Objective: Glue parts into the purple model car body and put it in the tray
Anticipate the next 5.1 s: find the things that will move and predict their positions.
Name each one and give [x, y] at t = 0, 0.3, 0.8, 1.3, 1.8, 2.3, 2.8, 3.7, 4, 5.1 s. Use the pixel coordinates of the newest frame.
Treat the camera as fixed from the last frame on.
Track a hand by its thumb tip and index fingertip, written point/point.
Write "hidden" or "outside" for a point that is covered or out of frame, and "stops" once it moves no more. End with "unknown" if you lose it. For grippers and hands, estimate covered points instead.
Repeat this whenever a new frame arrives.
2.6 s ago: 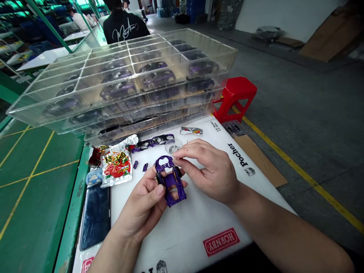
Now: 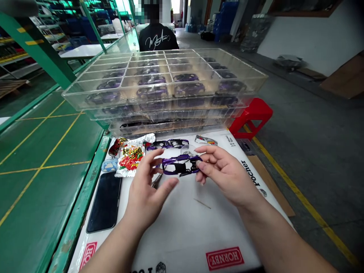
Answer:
purple model car body: [181, 165] [182, 167] [189, 173] [191, 175] [188, 170] [184, 168] [181, 168] [185, 169] [183, 172] [190, 179]
left hand: [178, 179]/[166, 153] [172, 171]/[170, 169] [183, 185]/[182, 188] [185, 188]/[184, 194] [179, 178]/[178, 184] [180, 170]/[176, 171] [174, 168]/[166, 171] [179, 174]/[170, 163] [187, 182]/[182, 165] [192, 191]/[187, 171]
right hand: [197, 161]/[195, 153] [194, 165]/[193, 161] [197, 164]/[196, 163] [199, 164]/[200, 165] [197, 160]/[194, 155] [193, 166]/[191, 150] [188, 167]/[186, 153] [199, 158]/[194, 154] [195, 162]/[191, 158] [189, 194]/[187, 167]

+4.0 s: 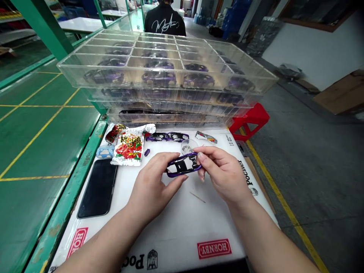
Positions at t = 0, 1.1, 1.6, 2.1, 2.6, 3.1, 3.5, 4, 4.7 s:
purple model car body: [184, 165] [192, 171] [193, 173] [195, 176] [197, 179] [187, 163] [185, 162] [180, 157] [219, 135]
left hand: [186, 175]/[183, 157] [192, 184]/[188, 164] [190, 185]/[189, 165] [190, 188]/[190, 168] [192, 192]/[192, 169] [188, 177]/[180, 157] [188, 175]/[179, 157] [176, 169]/[171, 148] [178, 168]/[179, 161]
right hand: [198, 155]/[194, 152] [191, 186]/[191, 159] [190, 190]/[192, 161] [190, 191]/[193, 166] [191, 189]/[194, 168] [201, 163]/[198, 144] [196, 159]/[194, 147] [201, 155]/[197, 143] [237, 150]/[236, 148]

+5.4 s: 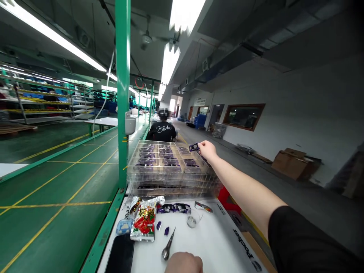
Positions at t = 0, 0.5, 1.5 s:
purple model car body: [195, 147] [192, 150] [185, 157]

